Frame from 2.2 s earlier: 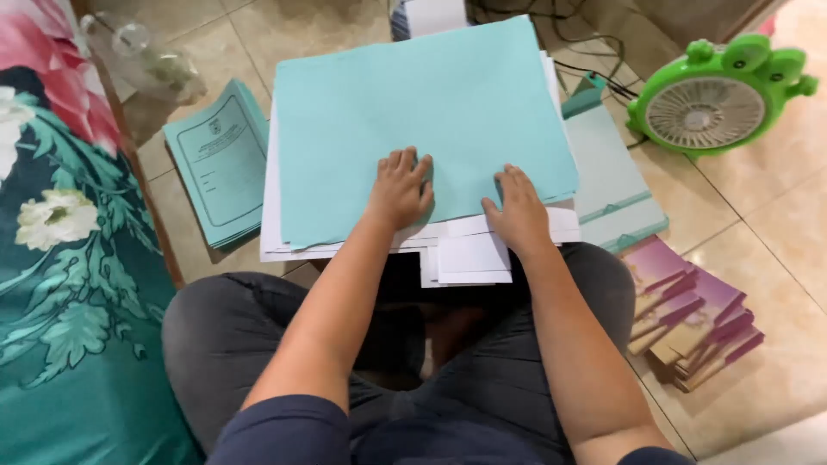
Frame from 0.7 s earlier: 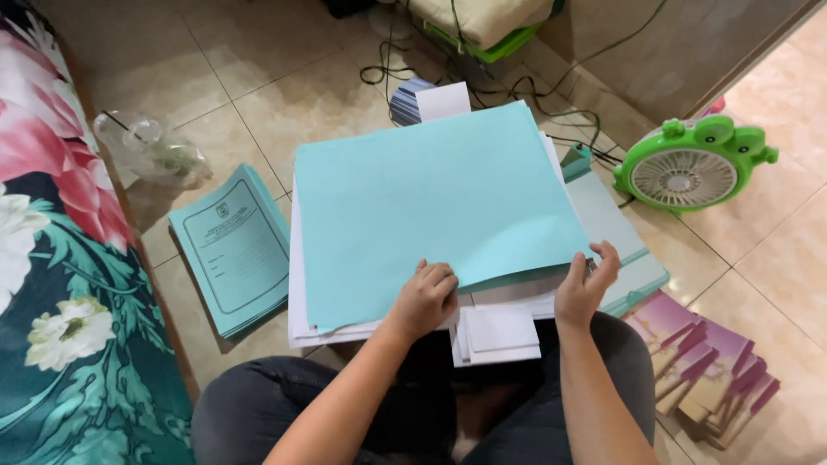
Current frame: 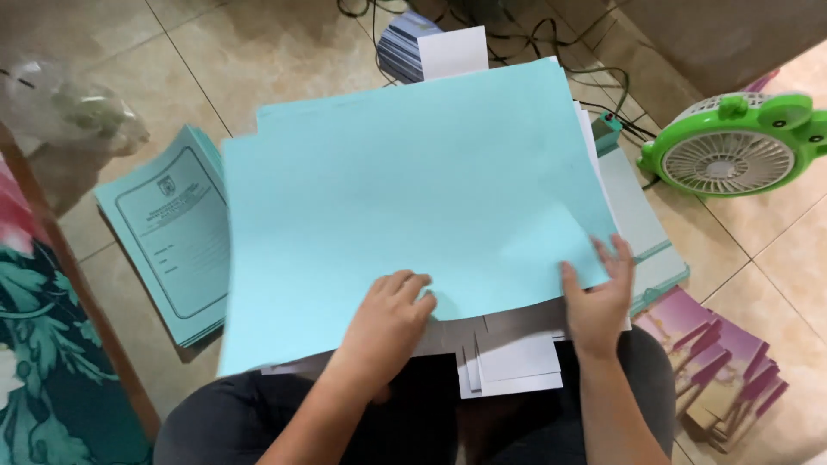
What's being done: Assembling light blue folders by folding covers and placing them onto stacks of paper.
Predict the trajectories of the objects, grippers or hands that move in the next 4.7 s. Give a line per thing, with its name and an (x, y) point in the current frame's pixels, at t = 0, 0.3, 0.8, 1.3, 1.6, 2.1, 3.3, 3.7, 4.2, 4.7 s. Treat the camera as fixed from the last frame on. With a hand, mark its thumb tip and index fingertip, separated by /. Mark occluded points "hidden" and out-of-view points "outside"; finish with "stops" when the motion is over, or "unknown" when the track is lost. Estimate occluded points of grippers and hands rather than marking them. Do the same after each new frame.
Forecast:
light blue folder: (401, 232) (373, 241) (361, 252) (359, 253) (358, 249) (346, 263) (358, 247) (362, 248) (362, 260) (450, 244)
left hand: (419, 317)/(426, 302) (457, 311)/(445, 271) (509, 251)/(508, 201) (496, 238)/(476, 188) (484, 226)/(468, 181) (490, 227)/(472, 182) (494, 238)/(479, 190) (497, 234)/(482, 188) (493, 219)/(477, 213) (374, 258)/(356, 233)
right hand: (562, 270)/(615, 237) (534, 283)/(562, 242) (507, 321)/(510, 282) (491, 193)/(475, 163) (450, 125)/(446, 90) (524, 322)/(520, 274) (512, 280)/(534, 277) (514, 271)/(537, 264) (505, 309)/(508, 293) (535, 283)/(528, 268)

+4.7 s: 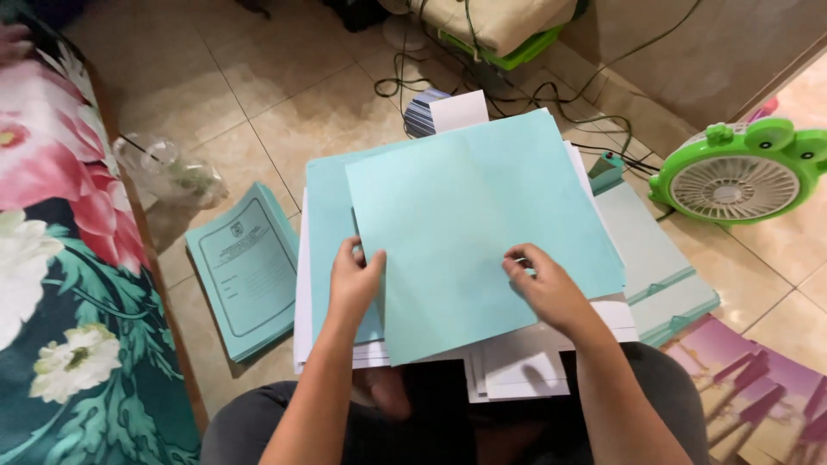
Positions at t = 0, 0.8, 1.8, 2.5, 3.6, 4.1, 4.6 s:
light blue folder: (439, 245) (380, 249) (380, 253) (385, 242) (411, 281) (406, 263) (334, 219)
left hand: (377, 256)/(365, 241) (400, 267)/(382, 241) (399, 263)/(380, 236) (399, 259)/(381, 233) (431, 295)/(415, 261) (408, 317)/(409, 273) (321, 277)/(316, 254)
right hand: (505, 266)/(504, 260) (444, 279)/(456, 241) (456, 274)/(467, 235) (434, 210)/(444, 175) (486, 295)/(487, 272) (514, 265)/(483, 252) (426, 279)/(433, 247)

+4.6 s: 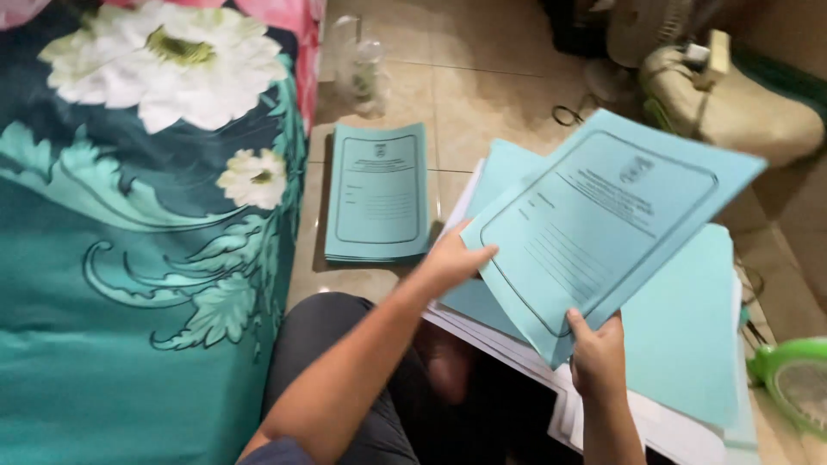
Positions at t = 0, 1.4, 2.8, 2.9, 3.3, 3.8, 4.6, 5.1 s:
light blue folder: (607, 226) (373, 185) (376, 195) stops
light blue folder: (659, 310) (659, 310) (770, 294) (735, 299) (699, 306) (648, 286) (545, 251) (537, 247)
left hand: (488, 253)/(483, 230) (345, 224)/(320, 218) (585, 346)/(584, 347) (574, 352)/(571, 356) (535, 383)/(523, 355) (622, 345)/(635, 309) (602, 319)/(606, 281) (599, 308)/(607, 280)
right hand: (575, 313)/(589, 290) (406, 166)/(432, 158) (713, 388)/(728, 386) (697, 398)/(715, 393) (652, 391)/(676, 369) (628, 371)/(642, 351) (606, 308)/(611, 279) (611, 273)/(621, 246)

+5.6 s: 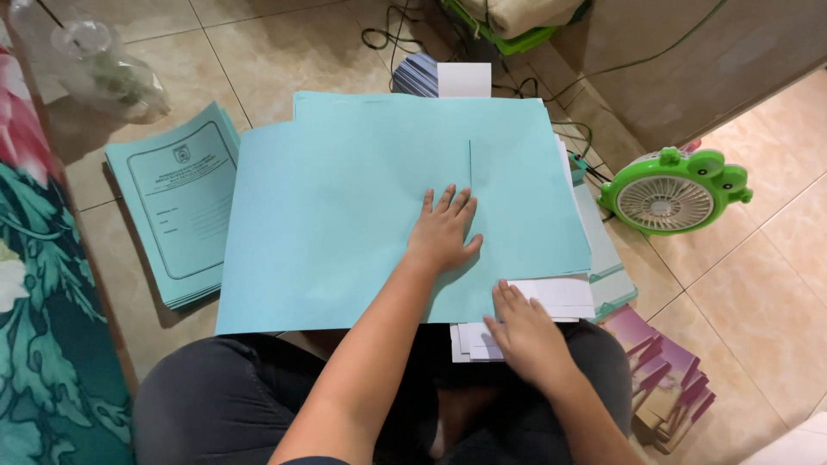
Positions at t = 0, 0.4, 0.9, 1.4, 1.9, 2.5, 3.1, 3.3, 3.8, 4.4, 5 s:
light blue folder: (355, 226) (356, 234) (459, 246) (433, 242) (416, 241) (415, 221) (424, 223) (414, 227) (415, 226) (418, 227) (441, 249)
left hand: (477, 238)/(469, 198) (481, 244)/(475, 206) (548, 210)/(537, 205) (378, 243)/(351, 211) (431, 211)/(414, 175) (414, 196)/(392, 159) (418, 196)/(400, 165) (460, 296)/(466, 260) (365, 170)/(344, 142) (370, 174)/(347, 144) (453, 348)/(449, 286)
right hand: (488, 324)/(498, 290) (484, 297)/(503, 281) (591, 290)/(583, 266) (508, 292)/(515, 266) (461, 288)/(470, 258) (420, 149)/(427, 118) (467, 273)/(472, 236) (465, 286)/(472, 249) (450, 258)/(462, 223) (440, 203)/(454, 172) (467, 284)/(490, 248)

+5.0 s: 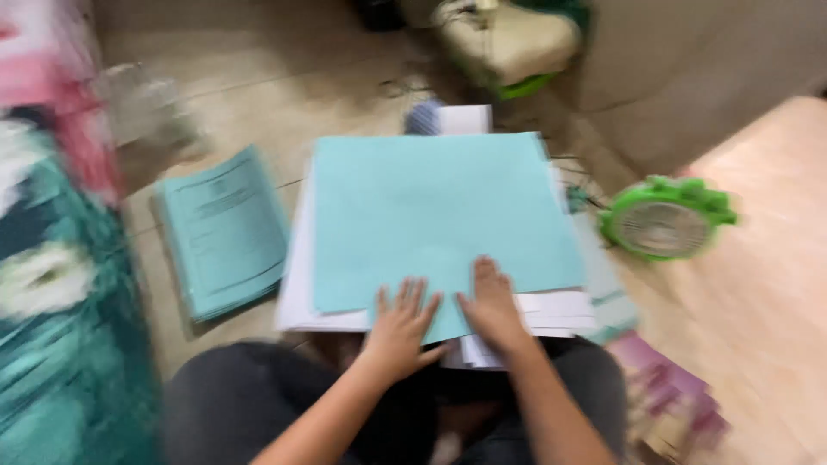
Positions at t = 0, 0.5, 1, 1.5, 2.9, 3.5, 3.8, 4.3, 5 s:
light blue folder: (433, 265) (389, 201) (399, 229) (307, 167) (202, 226) (212, 222) stops
light blue folder: hidden (482, 231) (482, 231) (482, 231) (482, 231) (482, 231) (429, 224) (401, 267) (353, 261)
left hand: (443, 351)/(439, 295) (381, 312)/(388, 299) (400, 307)/(400, 300) (205, 234)/(212, 230) (174, 267)/(165, 267) (436, 316)/(431, 280) (432, 298)/(428, 296) (421, 331)/(413, 331) (466, 255)/(464, 230)
right hand: (457, 296)/(478, 264) (511, 280)/(497, 276) (430, 293)/(445, 270) (341, 235)/(354, 208) (247, 169)/(224, 174) (530, 285)/(535, 269) (578, 274)/(578, 264) (538, 299)/(540, 272) (476, 316)/(473, 288)

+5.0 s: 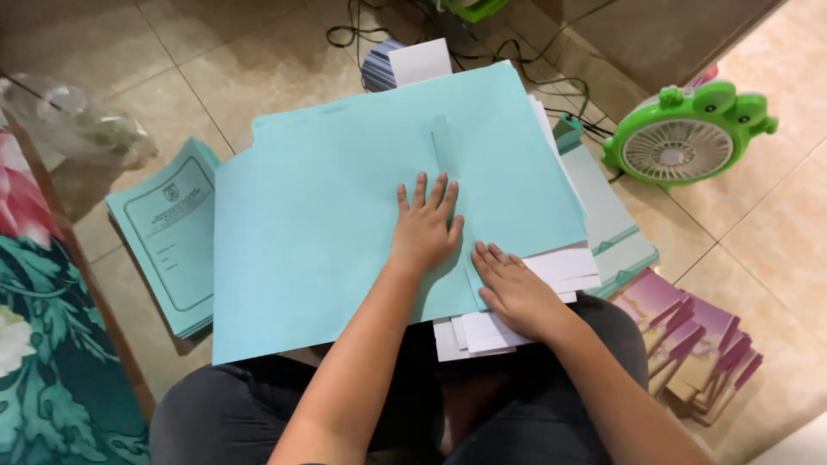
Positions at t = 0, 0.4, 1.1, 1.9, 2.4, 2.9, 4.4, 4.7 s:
light blue folder: (342, 239) (351, 242) (346, 235) (346, 233) (402, 230) (382, 233) (403, 214) (396, 217)
left hand: (460, 219)/(454, 187) (446, 213)/(441, 180) (455, 208)/(440, 174) (466, 205)/(459, 186) (442, 205)/(437, 213) (333, 281)/(293, 241) (367, 192)/(340, 162) (359, 210)/(322, 186)
right hand: (480, 288)/(474, 254) (442, 161)/(437, 132) (472, 295)/(471, 252) (478, 287)/(483, 262) (531, 308)/(504, 283) (438, 300)/(447, 255) (434, 270)/(438, 230) (441, 298)/(450, 257)

